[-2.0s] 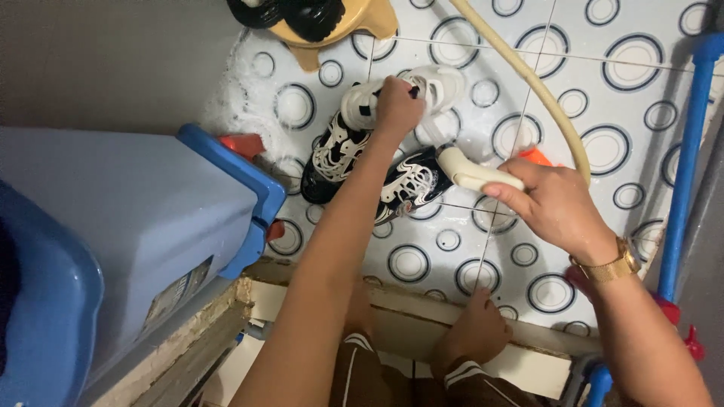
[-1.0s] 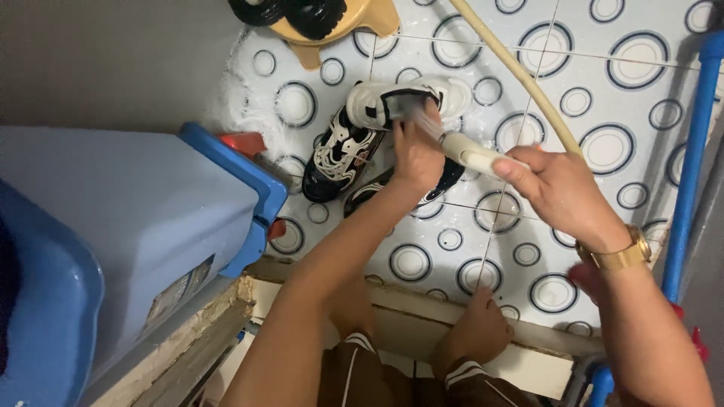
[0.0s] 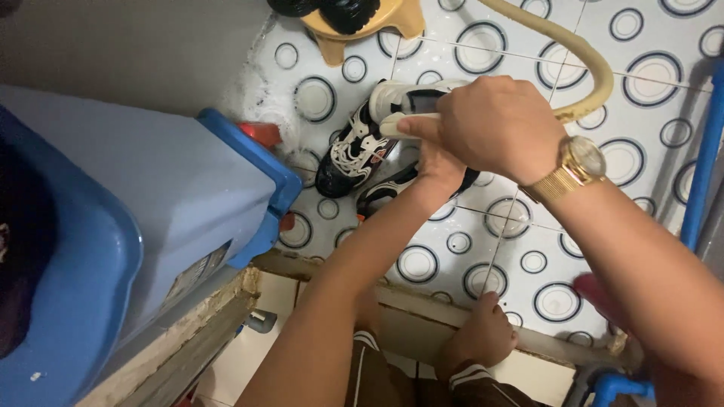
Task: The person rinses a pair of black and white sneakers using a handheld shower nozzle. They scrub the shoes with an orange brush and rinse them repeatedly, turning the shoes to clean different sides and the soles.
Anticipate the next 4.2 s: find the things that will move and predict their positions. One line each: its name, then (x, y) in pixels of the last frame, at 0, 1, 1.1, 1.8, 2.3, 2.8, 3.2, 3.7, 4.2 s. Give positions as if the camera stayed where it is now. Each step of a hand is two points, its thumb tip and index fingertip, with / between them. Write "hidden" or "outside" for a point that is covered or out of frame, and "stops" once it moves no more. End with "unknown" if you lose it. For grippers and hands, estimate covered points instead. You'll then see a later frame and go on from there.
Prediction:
cream handheld shower nozzle with hose: (414, 125) (430, 107) (430, 106) (473, 94) (497, 119) (496, 124) (508, 126) (500, 136) (488, 171)
white sneaker with black lining: (416, 103) (414, 104) (414, 105) (422, 103) (420, 101) (422, 101) (431, 104) (433, 103) (427, 95)
left hand: (458, 136)/(452, 106) (458, 145)/(455, 119) (457, 146)/(455, 121) (452, 136)/(450, 110) (448, 104)/(441, 95) (454, 81)/(448, 107) (415, 127)/(396, 56) (425, 127)/(410, 102) (398, 87)/(403, 107)
right hand: (398, 126)/(471, 143) (414, 98)/(476, 117) (415, 98)/(477, 120) (470, 88)/(533, 125) (514, 114)/(527, 154) (519, 125)/(533, 164) (530, 127)/(557, 167) (523, 139)/(554, 174) (511, 184)/(519, 195)

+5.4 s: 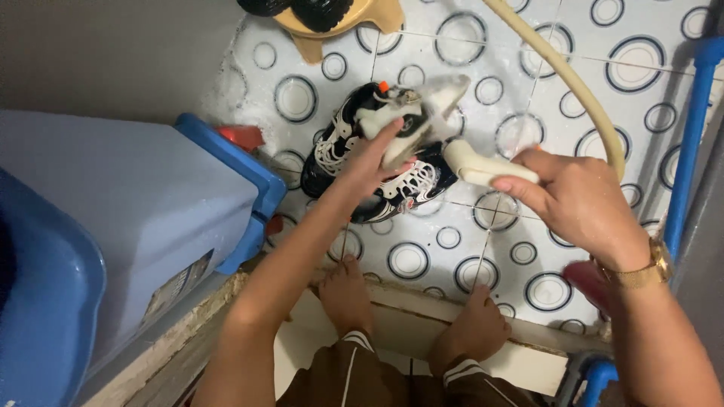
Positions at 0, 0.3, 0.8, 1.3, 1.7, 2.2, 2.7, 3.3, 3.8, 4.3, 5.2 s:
cream handheld shower nozzle with hose: (484, 168) (458, 192) (460, 196) (458, 197) (453, 192) (453, 189) (468, 167) (461, 174) (447, 195) (475, 163) (441, 209)
white sneaker with black lining: (414, 118) (408, 118) (413, 129) (422, 130) (420, 131) (422, 131) (424, 131) (426, 132) (426, 129) (416, 126) (411, 113)
left hand: (399, 120)/(406, 127) (402, 156)/(379, 123) (408, 177)/(384, 118) (399, 185)/(392, 121) (401, 186)/(388, 121) (400, 185)/(390, 122) (397, 187)/(393, 125) (397, 186)/(399, 129) (398, 180)/(399, 130) (402, 177)/(390, 128) (373, 114)/(394, 129)
right hand: (498, 186)/(519, 187) (473, 208)/(497, 208) (479, 210)/(504, 214) (469, 212)/(504, 215) (463, 210)/(497, 211) (462, 207)/(500, 209) (480, 182)/(516, 187) (477, 186)/(497, 197) (457, 206)/(475, 208) (487, 172)/(514, 185) (453, 227)/(473, 217)

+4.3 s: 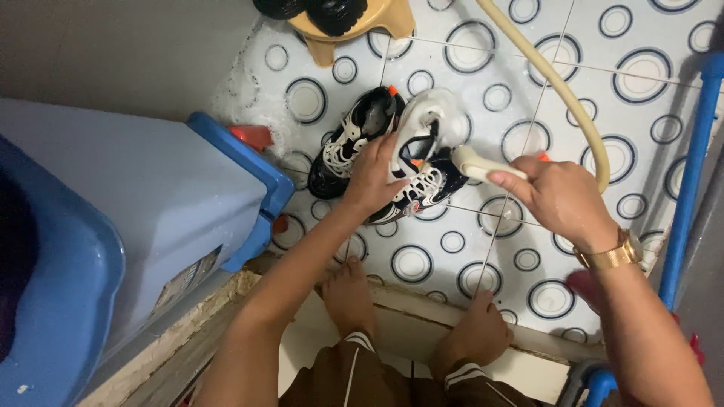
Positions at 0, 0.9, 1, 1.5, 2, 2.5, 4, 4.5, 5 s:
cream handheld shower nozzle with hose: (484, 168) (450, 213) (460, 204) (472, 193) (468, 206) (482, 209) stops
white sneaker with black lining: (425, 131) (420, 117) (421, 118) (434, 127) (439, 127) (435, 123) (331, 17) outside outside
left hand: (409, 181)/(399, 132) (383, 118)/(403, 133) (380, 117)/(402, 130) (423, 152)/(419, 148) (411, 155)/(418, 117) (423, 159)/(421, 120) (279, 5)/(301, 4) unknown
right hand: (496, 178)/(522, 192) (462, 231)/(481, 222) (473, 223)/(496, 220) (489, 208)/(511, 212) (481, 224)/(502, 218) (492, 229)/(523, 222) (494, 231)/(515, 219) (493, 226)/(509, 214) (492, 226)/(506, 211)

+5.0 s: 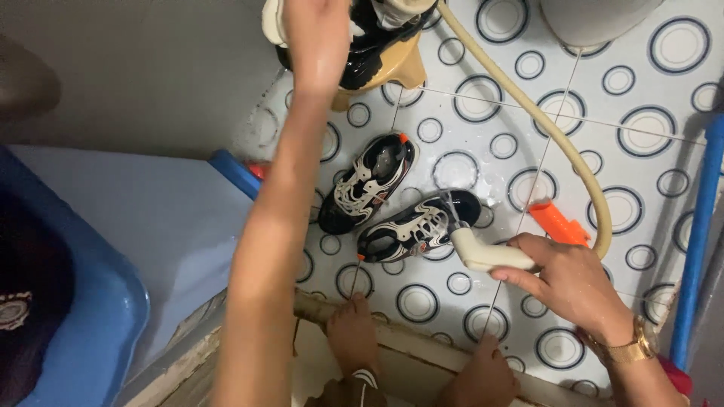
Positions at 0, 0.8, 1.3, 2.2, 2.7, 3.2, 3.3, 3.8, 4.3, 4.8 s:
cream handheld shower nozzle with hose: (488, 256) (482, 262) (453, 272) (464, 274) (487, 265) (469, 257) (464, 261) (413, 290) (453, 246) (423, 274)
black and white sneaker with orange tabs: (366, 182) (366, 182) (368, 179) (366, 182) (398, 152) (379, 152) (379, 153) (382, 154) (380, 151) (379, 145)
left hand: outside (371, 73)/(318, 56) (383, 175)/(359, 157) (403, 157)/(396, 157) (346, 144)/(363, 142) (318, 158)/(346, 165) (318, 158)/(347, 167) (327, 156)/(351, 164) (323, 151)/(346, 165) (325, 147)/(348, 152)
right hand: (499, 275)/(513, 260) (491, 283)/(505, 263) (471, 291)/(483, 277) (478, 295)/(498, 279) (506, 290)/(520, 274) (484, 279)/(508, 268) (477, 286)/(500, 270) (425, 315)/(457, 286) (461, 267)/(481, 256) (431, 293)/(452, 273)

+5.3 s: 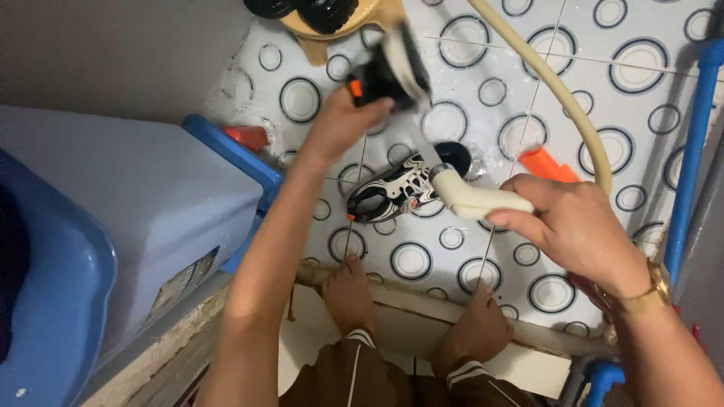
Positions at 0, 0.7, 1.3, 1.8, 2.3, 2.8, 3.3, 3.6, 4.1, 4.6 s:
cream handheld shower nozzle with hose: (476, 199) (460, 218) (455, 212) (448, 224) (445, 232) (434, 242) (421, 241) (448, 214) (466, 192) (476, 196)
black and white sneaker with orange tabs: (390, 74) (388, 136) (372, 138) (375, 140) (374, 139) (370, 139) (371, 139) (369, 139) (372, 140) (406, 106)
left hand: (390, 105)/(389, 88) (365, 185)/(349, 172) (351, 174)/(349, 181) (352, 149)/(361, 155) (358, 146)/(358, 149) (364, 145)/(356, 149) (364, 122)/(361, 134) (346, 122)/(362, 129) (361, 127)/(359, 142) (420, 132)/(410, 153)
right hand: (494, 220)/(516, 216) (476, 238)/(499, 225) (473, 228)/(496, 229) (464, 242)/(496, 234) (460, 251)/(484, 232) (448, 260)/(483, 244) (437, 257)/(456, 242) (460, 231)/(478, 221) (485, 206)/(506, 216) (500, 213)/(512, 217)

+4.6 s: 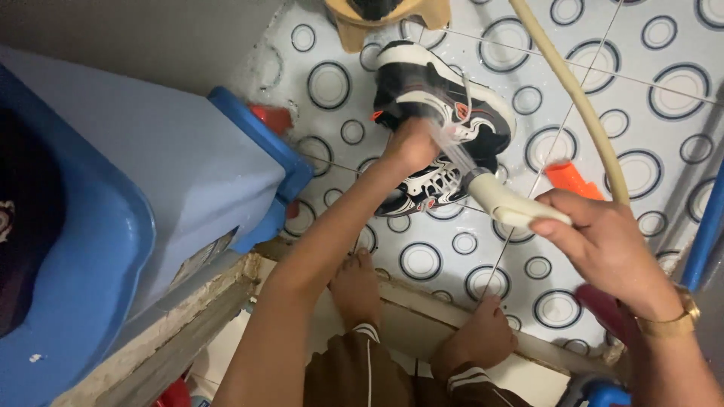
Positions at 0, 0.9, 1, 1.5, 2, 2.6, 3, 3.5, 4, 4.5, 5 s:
cream handheld shower nozzle with hose: (509, 205) (500, 202) (486, 212) (478, 225) (467, 238) (472, 218) (467, 218) (486, 201) (505, 183) (482, 210) (510, 201)
black and white sneaker with orange tabs: (441, 104) (439, 103) (430, 115) (441, 118) (441, 121) (442, 122) (441, 122) (441, 123) (440, 124) (438, 122) (449, 101)
left hand: (452, 132)/(438, 152) (449, 104)/(443, 129) (434, 86)/(433, 123) (424, 89)/(421, 107) (420, 78)/(419, 109) (419, 78)/(419, 111) (419, 78)/(420, 113) (416, 79)/(418, 113) (416, 84)/(415, 109) (430, 100)/(431, 125) (430, 101)/(433, 105)
right hand: (534, 225)/(543, 230) (513, 225)/(535, 224) (501, 235)/(528, 230) (488, 247)/(526, 235) (483, 257)/(511, 248) (482, 240)/(521, 234) (477, 242)/(518, 236) (498, 222)/(537, 224) (519, 197)/(549, 207) (497, 229)/(523, 233) (517, 226)/(552, 223)

